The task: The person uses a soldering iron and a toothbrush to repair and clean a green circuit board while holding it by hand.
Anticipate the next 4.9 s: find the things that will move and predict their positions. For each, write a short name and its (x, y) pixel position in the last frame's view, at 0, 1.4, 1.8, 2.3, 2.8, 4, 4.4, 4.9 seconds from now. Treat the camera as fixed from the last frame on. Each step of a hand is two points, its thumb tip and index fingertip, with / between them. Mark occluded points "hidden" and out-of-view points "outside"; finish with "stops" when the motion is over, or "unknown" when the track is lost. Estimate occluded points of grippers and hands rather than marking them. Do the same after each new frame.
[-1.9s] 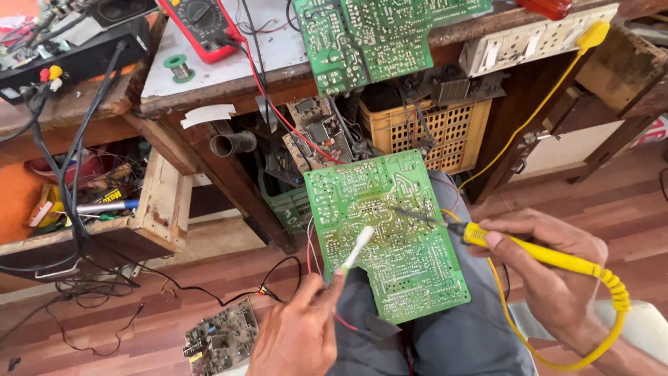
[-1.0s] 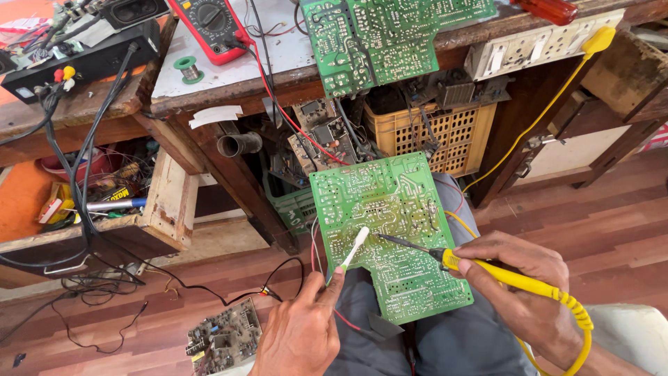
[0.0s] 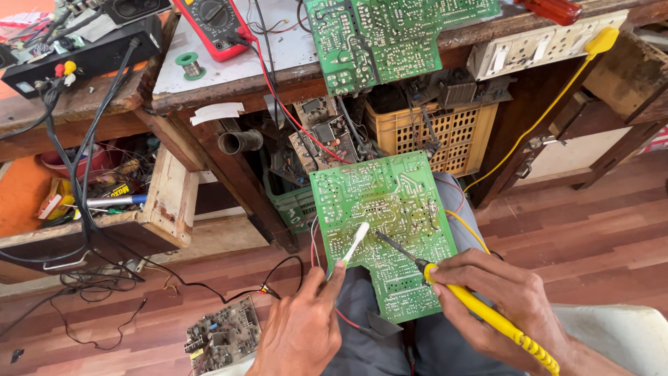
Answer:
yellow soldering iron: (447, 282) (460, 276) (455, 277) (451, 273) (493, 258) (454, 272) (452, 273) (490, 256)
green and white toothbrush: (342, 263) (340, 262) (338, 263) (338, 260) (365, 280) (339, 261) (339, 259) (360, 268)
left hand: (327, 312)/(341, 261) (323, 309)/(337, 260) (321, 310)/(337, 263) (323, 309)/(337, 259) (344, 337)/(360, 287) (324, 309)/(337, 262) (326, 309)/(338, 258) (344, 331)/(360, 278)
right hand: (440, 289)/(436, 277) (455, 274)/(456, 263) (450, 275)/(448, 266) (447, 275)/(443, 264) (494, 252)/(493, 246) (449, 272)/(448, 262) (446, 274)/(446, 263) (491, 249)/(491, 239)

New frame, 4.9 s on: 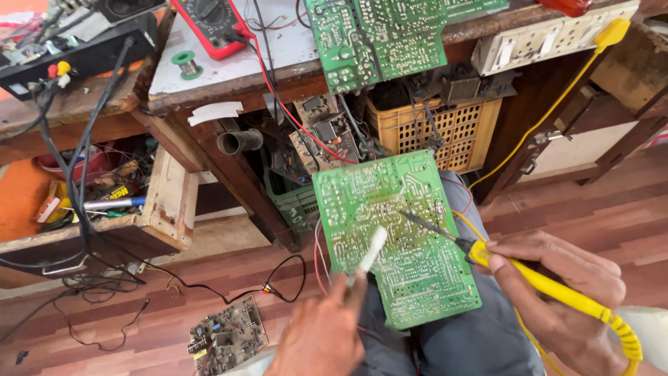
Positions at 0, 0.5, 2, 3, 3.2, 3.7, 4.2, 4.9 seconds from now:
yellow soldering iron: (497, 261) (474, 275) (450, 271) (488, 263) (479, 272) (463, 276) (455, 268) (456, 269)
green and white toothbrush: (361, 272) (341, 267) (340, 266) (355, 276) (351, 272) (351, 274) (351, 273) (356, 269)
left hand: (346, 338)/(361, 282) (328, 321)/(340, 265) (328, 323)/(339, 267) (342, 339)/(356, 283) (338, 333)/(349, 273) (337, 333)/(348, 276) (338, 336)/(347, 274) (346, 335)/(350, 275)
right hand: (498, 253)/(497, 243) (474, 269)/(472, 261) (445, 275)/(445, 260) (490, 258)/(488, 250) (475, 266)/(475, 257) (458, 276)/(458, 263) (449, 271)/(448, 257) (452, 273)/(449, 257)

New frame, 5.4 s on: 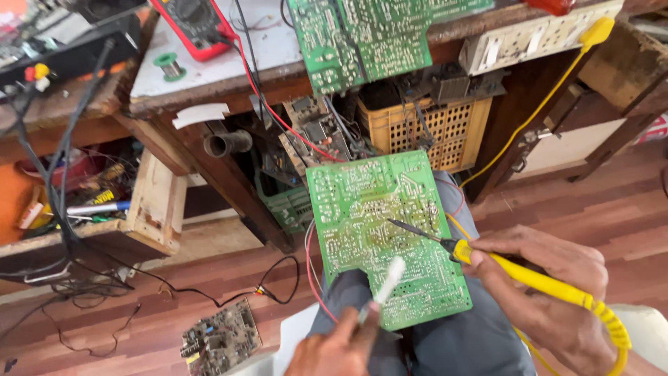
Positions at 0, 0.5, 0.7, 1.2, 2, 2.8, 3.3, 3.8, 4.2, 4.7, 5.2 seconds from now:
yellow soldering iron: (481, 259) (460, 270) (455, 271) (456, 266) (458, 285) (490, 283) (500, 275) (456, 271) (493, 296) (486, 311) (496, 302)
green and white toothbrush: (376, 304) (340, 275) (340, 276) (341, 269) (343, 267) (356, 270) (359, 292) (151, 135) (145, 80) (141, 85) (141, 85)
left hand: (354, 350)/(370, 301) (331, 339)/(337, 275) (330, 342)/(336, 276) (333, 326)/(339, 272) (330, 326)/(336, 269) (345, 344)/(350, 283) (333, 338)/(353, 289) (167, 163)/(146, 133) (154, 92)/(118, 67) (310, 270)/(318, 250) (345, 247)/(351, 243)
right hand: (479, 255)/(479, 245) (455, 268)/(454, 256) (449, 268)/(448, 259) (453, 264)/(452, 255) (452, 283)/(451, 273) (486, 275)/(485, 271) (501, 265)/(501, 261) (474, 263)/(476, 258) (488, 284)/(494, 279) (478, 303)/(481, 296) (490, 295)/(492, 288)

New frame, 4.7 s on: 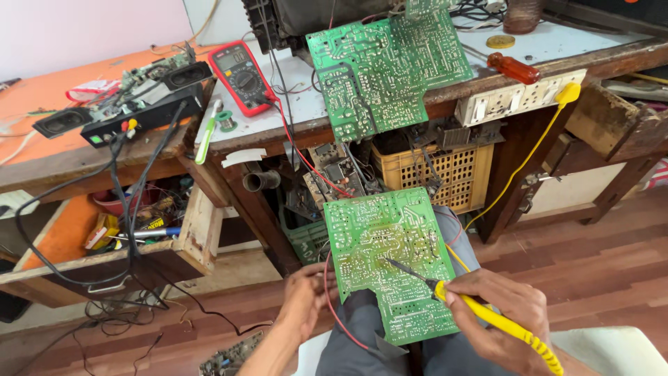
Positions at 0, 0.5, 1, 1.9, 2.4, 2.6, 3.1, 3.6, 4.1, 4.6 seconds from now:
yellow soldering iron: (457, 299) (464, 292) (471, 283) (472, 284) (469, 286) (469, 288) (461, 300) (448, 320) (441, 330) (441, 335)
left hand: (323, 280)/(330, 265) (354, 262)/(359, 260) (361, 257)/(367, 249) (367, 257)/(378, 260) (363, 262)/(375, 257) (365, 262)/(377, 257) (367, 261)/(379, 255) (367, 261)/(378, 260) (367, 259)/(378, 258) (366, 260)/(381, 253)
right hand: (452, 293)/(453, 286) (460, 287)/(461, 280) (469, 278)/(467, 274) (472, 278)/(468, 274) (468, 280)/(465, 276) (466, 282)/(464, 277) (458, 294)/(460, 291) (447, 316)/(444, 307) (443, 338)/(438, 323) (449, 355)/(437, 334)

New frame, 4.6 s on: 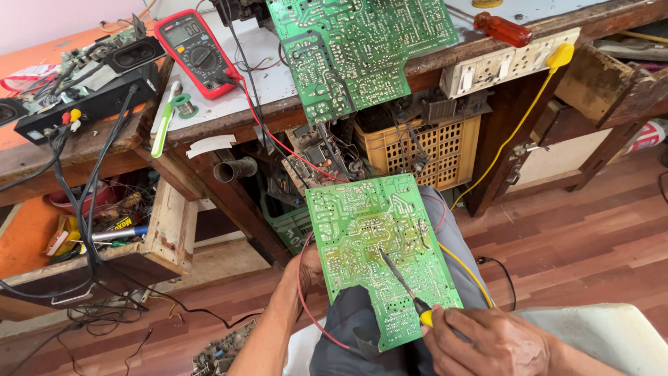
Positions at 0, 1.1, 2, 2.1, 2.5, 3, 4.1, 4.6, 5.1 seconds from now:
yellow soldering iron: (436, 329) (438, 324) (432, 336) (431, 336) (434, 337) (431, 338) (430, 342) (429, 341) (445, 320)
right hand: (445, 350)/(432, 329) (455, 345)/(433, 328) (443, 347)/(425, 333) (443, 346)/(425, 329) (442, 342)/(433, 328) (435, 344)/(429, 330) (434, 342)/(428, 334) (433, 341)/(428, 335) (455, 334)/(442, 317)

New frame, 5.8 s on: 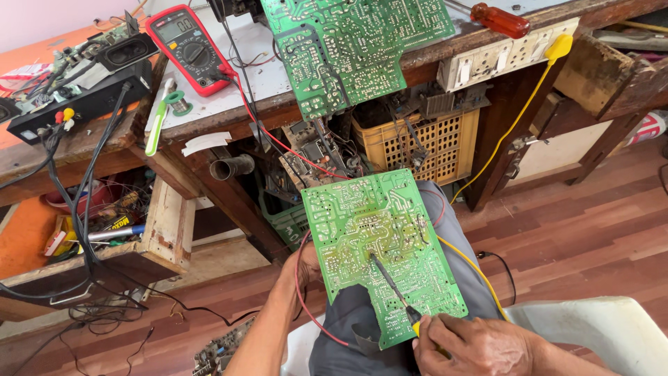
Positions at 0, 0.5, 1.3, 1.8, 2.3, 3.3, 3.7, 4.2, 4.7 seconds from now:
yellow soldering iron: (427, 337) (440, 309) (429, 338) (429, 338) (426, 342) (445, 310) (444, 303) (447, 298) (447, 289)
right hand: (434, 341)/(424, 336) (453, 337)/(440, 316) (438, 338)/(429, 332) (436, 358)/(427, 337) (447, 357)/(424, 336) (437, 315)/(437, 304) (438, 307)/(436, 294) (442, 299)/(440, 289) (442, 291)/(441, 280)

